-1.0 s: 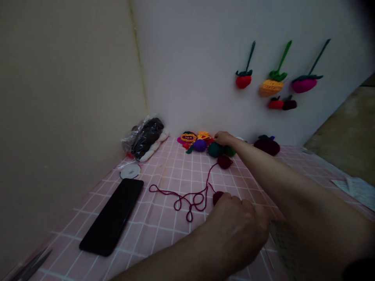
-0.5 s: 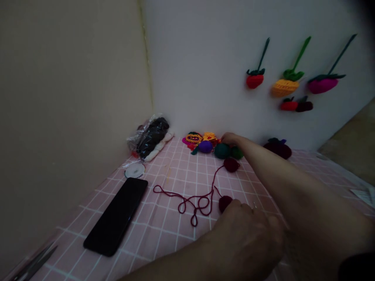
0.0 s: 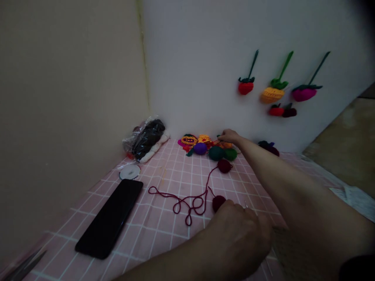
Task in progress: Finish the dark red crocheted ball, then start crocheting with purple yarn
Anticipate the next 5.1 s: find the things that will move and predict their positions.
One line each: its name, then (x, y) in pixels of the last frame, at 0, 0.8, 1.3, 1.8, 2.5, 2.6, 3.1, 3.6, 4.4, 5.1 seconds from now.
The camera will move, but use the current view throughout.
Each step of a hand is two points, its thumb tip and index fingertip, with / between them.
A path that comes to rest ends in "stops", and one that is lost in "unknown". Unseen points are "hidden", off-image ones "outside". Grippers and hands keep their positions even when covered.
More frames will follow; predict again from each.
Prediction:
small green crocheted leaf: (219, 137) (283, 178) (291, 238) (280, 236) (283, 259) (283, 259) (283, 243) (281, 244) (290, 228) hidden
left hand: (258, 234)/(259, 236) (284, 274)/(286, 276) (297, 253)/(278, 238) (297, 256)/(280, 237) (282, 237)/(275, 247) (286, 238)/(273, 245) (295, 254)/(278, 260) (279, 252)/(274, 263) (300, 251)/(300, 256) outside
right hand: (217, 138)/(218, 137) (288, 180)/(280, 178) (298, 236)/(289, 241) (289, 240)/(280, 238) (291, 271)/(281, 255) (296, 274)/(288, 258) (286, 253)/(288, 248) (288, 256)/(285, 249) (282, 227)/(282, 225) (218, 142)/(219, 138)

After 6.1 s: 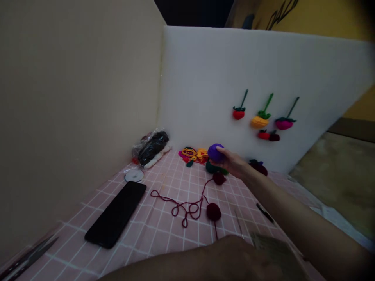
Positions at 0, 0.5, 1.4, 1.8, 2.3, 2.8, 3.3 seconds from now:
purple yarn ball: (216, 153) (272, 235) (274, 259) (275, 260) (276, 255) (262, 249) (251, 244)
dark red crocheted ball: (213, 212) (213, 212) (216, 210) (226, 202) (228, 202) stops
left hand: outside outside (216, 218)/(220, 206) (226, 207)/(227, 201) (248, 206)/(246, 198) (276, 276)/(262, 232) (256, 262)/(250, 228)
right hand: (216, 147)/(211, 149) (280, 226)/(264, 230) (280, 251)/(258, 242) (280, 255)/(257, 243) (282, 238)/(264, 240) (279, 243)/(261, 256) (286, 259)/(291, 266)

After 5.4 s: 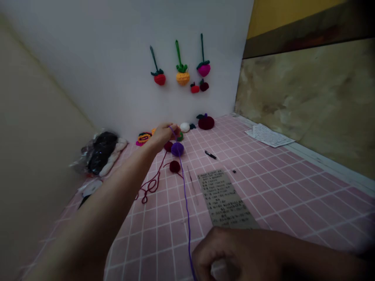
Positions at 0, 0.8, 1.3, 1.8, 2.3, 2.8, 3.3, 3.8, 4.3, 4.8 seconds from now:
metal crochet hook: (192, 183) (192, 183) (192, 183) (192, 183) (192, 183) (192, 183) (192, 183) (192, 183) (210, 179) (230, 174)
left hand: (179, 125)/(180, 132) (132, 103)/(136, 106) unknown
right hand: outside (203, 258)/(207, 251) (201, 258)/(204, 250) (201, 266)/(205, 255) (198, 245)/(198, 241) (197, 209)/(200, 208) (197, 207)/(194, 200) (194, 195)/(190, 191) (197, 183)/(191, 174) (230, 176)/(228, 177)

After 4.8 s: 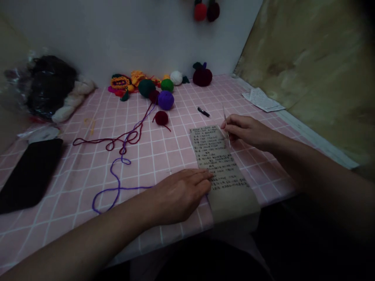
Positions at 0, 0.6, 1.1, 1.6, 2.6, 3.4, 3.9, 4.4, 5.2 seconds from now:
metal crochet hook: (226, 127) (217, 128) (209, 125) (211, 120) (211, 113) (231, 128) (225, 134) (223, 137) (217, 148)
brown handwritten pattern sheet: (223, 170) (220, 167) (206, 163) (207, 168) stops
left hand: (203, 193)/(208, 192) (202, 193)/(203, 193) (202, 192)/(196, 199) (207, 201)/(200, 208) (181, 145)/(177, 145) (176, 140)/(171, 140) (172, 138)/(174, 144) (174, 139)/(174, 142) (190, 153)/(191, 153)
right hand: (225, 130)/(223, 131) (213, 136)/(220, 139) (203, 134)/(211, 138) (207, 129)/(209, 132) (212, 126)/(202, 119) (210, 130)/(207, 124) (210, 127)/(204, 138) (204, 133)/(199, 139) (188, 157)/(186, 156)

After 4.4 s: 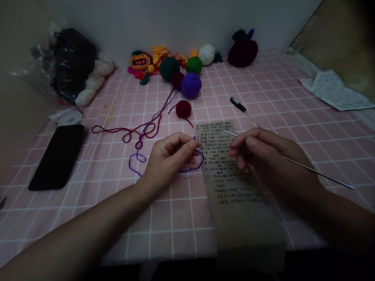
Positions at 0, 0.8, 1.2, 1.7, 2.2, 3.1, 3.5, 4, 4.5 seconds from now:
metal crochet hook: (281, 156) (268, 174) (269, 172) (272, 175) (255, 177) (247, 206) (262, 199) (257, 209) (249, 184)
left hand: (199, 143)/(198, 146) (218, 166)/(220, 166) (216, 159)/(207, 160) (213, 157)/(205, 164) (215, 158)/(207, 168) (216, 164)/(208, 173) (219, 165)/(210, 173) (219, 165)/(209, 173) (232, 183)/(222, 192)
right hand: (242, 140)/(234, 148) (216, 172)/(213, 168) (219, 166)/(215, 162) (222, 163)/(216, 161) (229, 166)/(217, 168) (225, 187)/(220, 192) (223, 182)/(217, 184) (234, 175)/(217, 173) (231, 189)/(252, 204)

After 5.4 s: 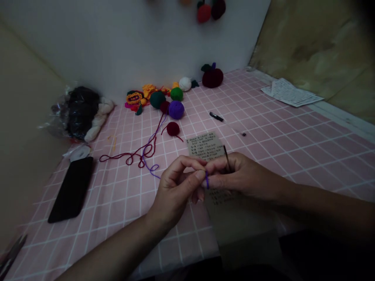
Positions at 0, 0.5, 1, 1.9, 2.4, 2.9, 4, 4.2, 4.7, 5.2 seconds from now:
metal crochet hook: (229, 165) (230, 175) (232, 173) (235, 160) (237, 161) (234, 162) (227, 167) (227, 166) (227, 165) (230, 173)
left hand: (204, 173)/(200, 174) (200, 166)/(196, 169) (201, 166)/(196, 169) (195, 161)/(193, 166) (190, 156)/(191, 157) (197, 163)/(194, 157) (198, 164)/(199, 160) (202, 166)/(199, 166) (202, 166)/(204, 169) (194, 159)/(194, 165)
right hand: (202, 184)/(203, 194) (203, 175)/(206, 174) (205, 162)/(216, 168) (219, 141)/(227, 146) (218, 142)/(224, 148) (211, 149)/(218, 156) (205, 157)/(210, 160) (205, 156)/(210, 160) (206, 156)/(207, 157) (213, 145)/(206, 150)

